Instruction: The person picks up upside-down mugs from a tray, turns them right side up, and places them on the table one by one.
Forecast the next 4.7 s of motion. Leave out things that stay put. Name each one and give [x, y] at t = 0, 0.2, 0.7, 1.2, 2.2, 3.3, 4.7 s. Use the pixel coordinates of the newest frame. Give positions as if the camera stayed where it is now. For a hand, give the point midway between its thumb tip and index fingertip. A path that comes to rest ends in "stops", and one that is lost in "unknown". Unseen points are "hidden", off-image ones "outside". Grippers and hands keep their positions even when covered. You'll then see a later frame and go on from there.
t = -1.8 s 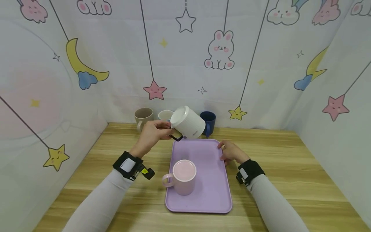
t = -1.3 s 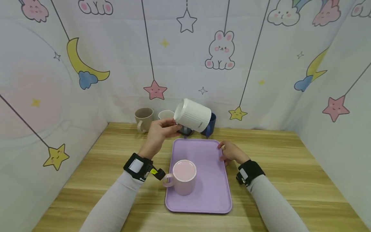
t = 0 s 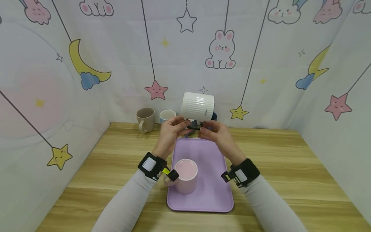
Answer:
white ribbed mug with black handle: [198, 108] [199, 108] [193, 112] [192, 113] [209, 112] [234, 117] [229, 124]
left hand: [185, 121] [186, 121] [191, 126] [189, 130] [172, 148] stops
right hand: [197, 127] [196, 126] [200, 122] [201, 124] [216, 122] [234, 129] [225, 132]

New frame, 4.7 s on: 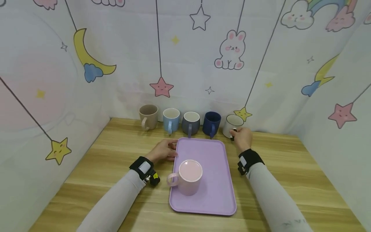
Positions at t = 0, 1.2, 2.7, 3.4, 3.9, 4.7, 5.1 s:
pink mug: [189, 177] [189, 177] [189, 177] [189, 177] [190, 176] [198, 158] [203, 144]
left hand: [175, 147] [175, 147] [176, 150] [176, 174] [175, 173] [186, 156] [189, 145]
right hand: [229, 134] [225, 138] [221, 152] stops

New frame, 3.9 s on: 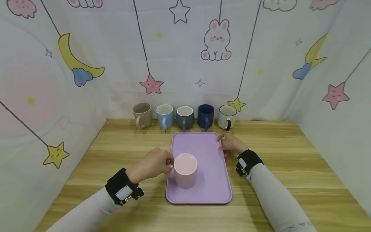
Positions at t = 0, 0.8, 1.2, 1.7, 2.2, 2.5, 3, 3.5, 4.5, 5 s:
pink mug: [185, 170] [192, 152] [196, 138] [198, 125] [198, 115] stops
left hand: [168, 167] [178, 151] [180, 140] [183, 130] [185, 124] [186, 121] [187, 121] [188, 121] [191, 124] [192, 125]
right hand: [215, 144] [215, 145] [215, 145] [215, 145] [215, 144] [215, 145] [214, 145] [200, 125] stops

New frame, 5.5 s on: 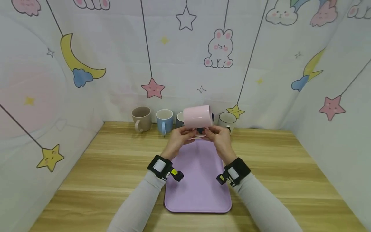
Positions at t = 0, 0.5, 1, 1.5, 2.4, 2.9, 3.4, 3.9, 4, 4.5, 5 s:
pink mug: [198, 117] [202, 117] [210, 115] [222, 114] [252, 114] [257, 124] [252, 128] [248, 128] stops
left hand: [192, 130] [183, 133] [178, 139] [170, 147] [170, 150] stops
right hand: [202, 129] [206, 128] [214, 127] [224, 125] [252, 124] [255, 134] [251, 135] [248, 133] [248, 132] stops

